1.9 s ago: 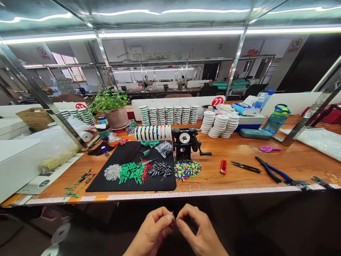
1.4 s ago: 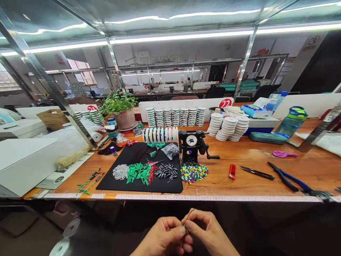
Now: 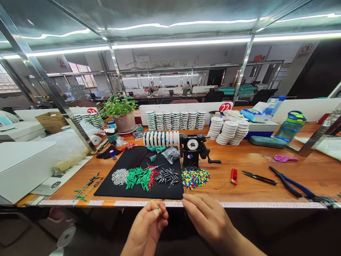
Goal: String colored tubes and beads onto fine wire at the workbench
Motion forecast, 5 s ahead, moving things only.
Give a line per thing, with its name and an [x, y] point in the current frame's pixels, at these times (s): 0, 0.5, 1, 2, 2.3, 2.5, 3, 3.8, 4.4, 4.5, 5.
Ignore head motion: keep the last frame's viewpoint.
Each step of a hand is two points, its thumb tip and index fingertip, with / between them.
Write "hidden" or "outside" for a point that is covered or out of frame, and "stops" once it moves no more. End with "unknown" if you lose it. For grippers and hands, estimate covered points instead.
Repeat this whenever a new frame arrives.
fine wire strung with colored tubes: [160, 210] [188, 204] [185, 203] [184, 194] [182, 186] [185, 187] [187, 199] [187, 196] [185, 186] [187, 189] [188, 201]
left hand: [164, 208]/[160, 211] [190, 204]/[188, 204] [185, 205]/[186, 205] [185, 204]/[190, 204] [184, 202]/[187, 196] [184, 195]/[186, 199] [185, 198]/[188, 204] [185, 196]/[186, 202] [183, 193]/[190, 197] [182, 190]/[186, 194] [184, 198]/[189, 202]
right hand: [191, 206]/[182, 201] [199, 218]/[191, 219] [197, 216]/[188, 215] [187, 191]/[184, 197] [179, 182]/[181, 188] [187, 179]/[187, 183] [193, 205]/[185, 205] [188, 195]/[187, 195] [182, 181]/[184, 187] [186, 178]/[187, 183] [193, 203]/[188, 206]

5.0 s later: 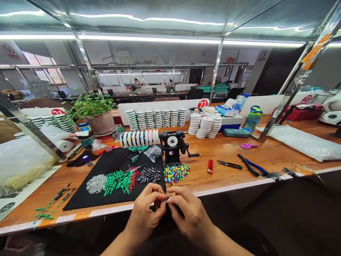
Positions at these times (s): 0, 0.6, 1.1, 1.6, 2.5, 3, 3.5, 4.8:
fine wire strung with colored tubes: [168, 201] [167, 194] [167, 194] [165, 187] [165, 189] [167, 199] [166, 190] [171, 199]
left hand: [164, 199]/[169, 202] [164, 196]/[165, 200] [165, 195]/[167, 199] [163, 195]/[171, 196] [164, 198]/[170, 200] [165, 198]/[167, 202] [163, 195]/[168, 198] [152, 196]/[172, 202]
right hand: [172, 202]/[167, 206] [169, 192]/[169, 196] [164, 200]/[165, 200] [162, 182]/[165, 188] [162, 185]/[163, 190] [168, 204]/[166, 208] [163, 182]/[165, 187] [169, 202]/[169, 211]

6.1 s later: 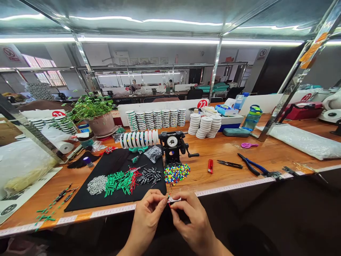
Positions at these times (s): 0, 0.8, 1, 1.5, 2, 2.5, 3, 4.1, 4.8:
fine wire strung with colored tubes: [170, 200] [170, 201] [170, 201] [170, 199] [170, 200] [171, 200] [170, 199] [169, 199] [164, 191]
right hand: [176, 207]/[171, 211] [170, 203]/[170, 213] [170, 202]/[171, 213] [172, 201]/[170, 210] [173, 207]/[170, 209] [170, 202]/[171, 210] [173, 204]/[170, 209] [172, 204]/[172, 209] [166, 185]/[163, 190]

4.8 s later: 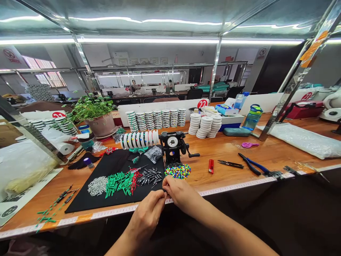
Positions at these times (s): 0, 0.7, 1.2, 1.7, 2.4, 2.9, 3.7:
fine wire strung with colored tubes: [165, 192] [167, 197] [168, 200] [169, 200] [169, 197] [170, 195] [184, 218]
left hand: [163, 202]/[170, 201] [167, 201]/[166, 205] [167, 201]/[168, 204] [168, 201]/[170, 204] [168, 199]/[168, 207] [169, 196]/[167, 206] [170, 216]/[180, 213]
right hand: [167, 186]/[164, 191] [174, 201]/[170, 204] [171, 203]/[171, 207] [170, 203]/[171, 207] [175, 197]/[168, 194] [177, 189]/[175, 194] [181, 225]/[186, 237]

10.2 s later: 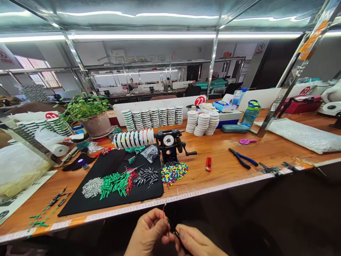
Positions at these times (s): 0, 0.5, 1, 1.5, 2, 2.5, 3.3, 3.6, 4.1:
fine wire strung with colored tubes: [166, 217] [163, 217] [160, 215] [157, 212] [162, 216] [166, 220] stops
black thread snips: [177, 235] [206, 188] [224, 156] stops
red lighter: [208, 164] [208, 164] [203, 158] [201, 167] [172, 222] [175, 228] [175, 231] stops
right hand: [179, 227]/[177, 249] [201, 190]/[200, 201] [212, 161]/[203, 163] [204, 163]/[201, 167] [173, 229]/[168, 239] [174, 212]/[172, 245] [174, 216]/[169, 247] stops

